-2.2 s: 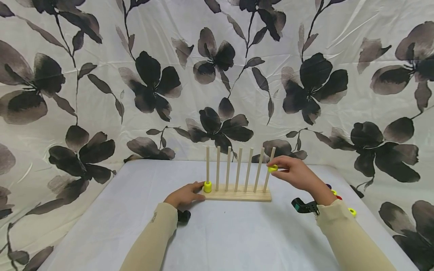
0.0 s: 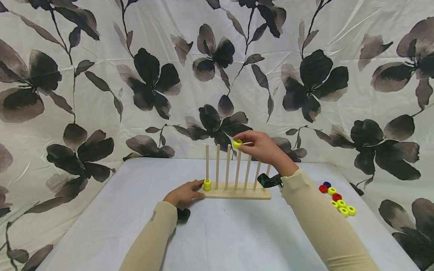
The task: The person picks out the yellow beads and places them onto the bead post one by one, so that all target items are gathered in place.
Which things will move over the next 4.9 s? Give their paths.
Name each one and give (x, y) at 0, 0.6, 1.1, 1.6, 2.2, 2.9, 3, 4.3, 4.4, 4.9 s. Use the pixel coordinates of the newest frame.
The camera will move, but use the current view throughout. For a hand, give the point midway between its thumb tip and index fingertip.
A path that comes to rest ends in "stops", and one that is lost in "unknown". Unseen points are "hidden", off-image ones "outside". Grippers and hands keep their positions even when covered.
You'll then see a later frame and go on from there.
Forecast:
yellow ring bead: (237, 144) (228, 141) (219, 139) (212, 140) (208, 141) (207, 142) (207, 142) (208, 179) stops
right hand: (229, 144) (221, 141) (211, 139) (205, 140) (201, 142) (200, 143) (200, 143) (214, 144) (217, 145) (231, 149)

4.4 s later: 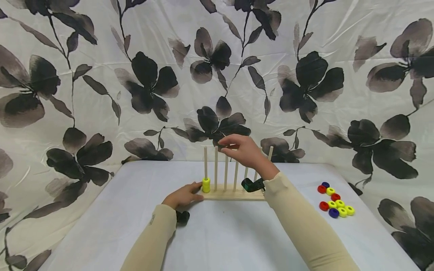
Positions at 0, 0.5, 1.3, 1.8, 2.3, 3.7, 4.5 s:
right hand: (214, 147) (229, 150) (257, 152) (272, 153) (283, 155) (308, 171) (319, 185)

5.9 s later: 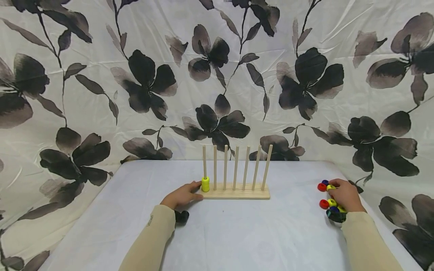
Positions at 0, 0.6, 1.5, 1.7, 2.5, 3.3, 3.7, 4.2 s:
yellow ring bead: (331, 187) (330, 181) (317, 173) (313, 169) (302, 162) (287, 154) (280, 150) (266, 146)
right hand: (322, 187) (320, 180) (305, 172) (303, 169) (291, 162) (278, 155) (271, 150) (258, 146)

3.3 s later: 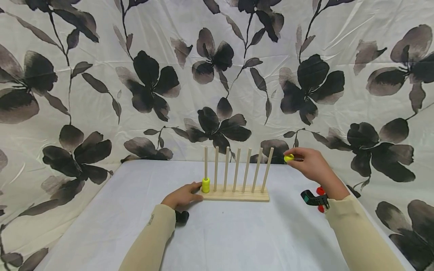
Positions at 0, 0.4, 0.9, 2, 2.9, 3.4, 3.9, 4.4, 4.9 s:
yellow ring bead: (289, 157) (282, 153) (269, 148) (244, 144) (227, 141) (221, 140) (213, 141) (208, 143) (206, 144)
right hand: (279, 158) (273, 152) (260, 149) (236, 145) (220, 142) (213, 141) (206, 142) (201, 145) (199, 145)

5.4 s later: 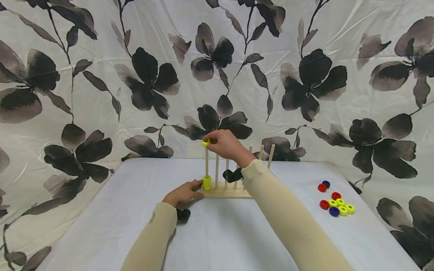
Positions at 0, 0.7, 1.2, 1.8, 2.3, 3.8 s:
yellow ring bead: (206, 143) (207, 175) stops
right hand: (199, 144) (200, 143) (210, 144) (228, 147) (248, 153) (299, 174)

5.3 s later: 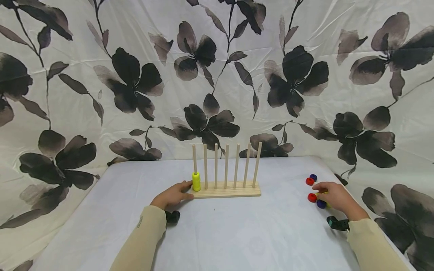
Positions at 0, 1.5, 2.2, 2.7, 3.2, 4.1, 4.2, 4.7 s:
yellow ring bead: hidden (318, 190) (311, 183) (302, 182) (294, 180) (275, 176) (273, 175) (262, 172)
right hand: (307, 192) (307, 191) (298, 183) (289, 182) (283, 178) (266, 177) (264, 176) (254, 172)

